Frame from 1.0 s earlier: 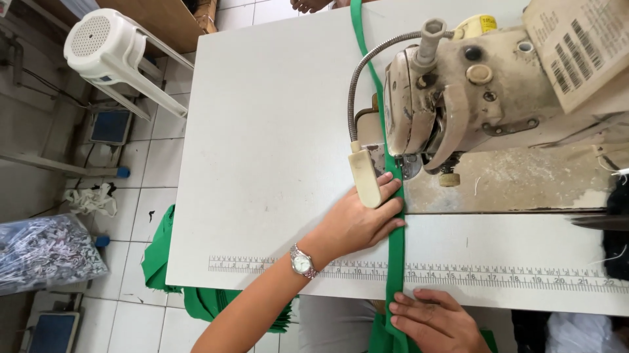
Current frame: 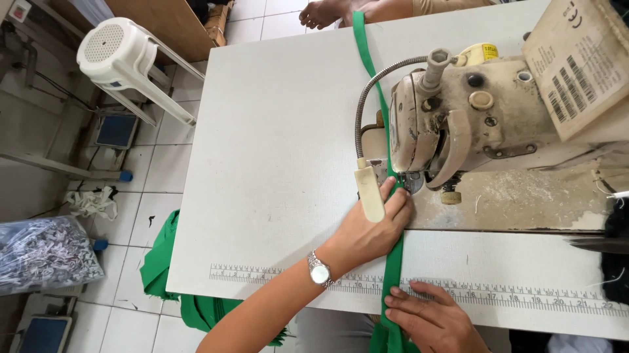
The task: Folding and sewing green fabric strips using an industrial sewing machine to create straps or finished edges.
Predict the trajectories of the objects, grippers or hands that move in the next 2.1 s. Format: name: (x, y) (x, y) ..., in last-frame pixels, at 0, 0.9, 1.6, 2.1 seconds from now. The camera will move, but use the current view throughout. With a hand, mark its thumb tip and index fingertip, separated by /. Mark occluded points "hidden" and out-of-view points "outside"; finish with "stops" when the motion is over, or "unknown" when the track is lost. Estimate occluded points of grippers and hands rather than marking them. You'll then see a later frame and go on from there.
long green fabric strip: (395, 250) (398, 244) (397, 234) (399, 229)
left hand: (402, 214)/(411, 201) (398, 226)/(399, 213) (401, 209)/(403, 198) (401, 232)/(399, 219)
right hand: (399, 323)/(387, 312) (408, 322)/(392, 311) (407, 304)/(390, 292) (408, 302)/(392, 288)

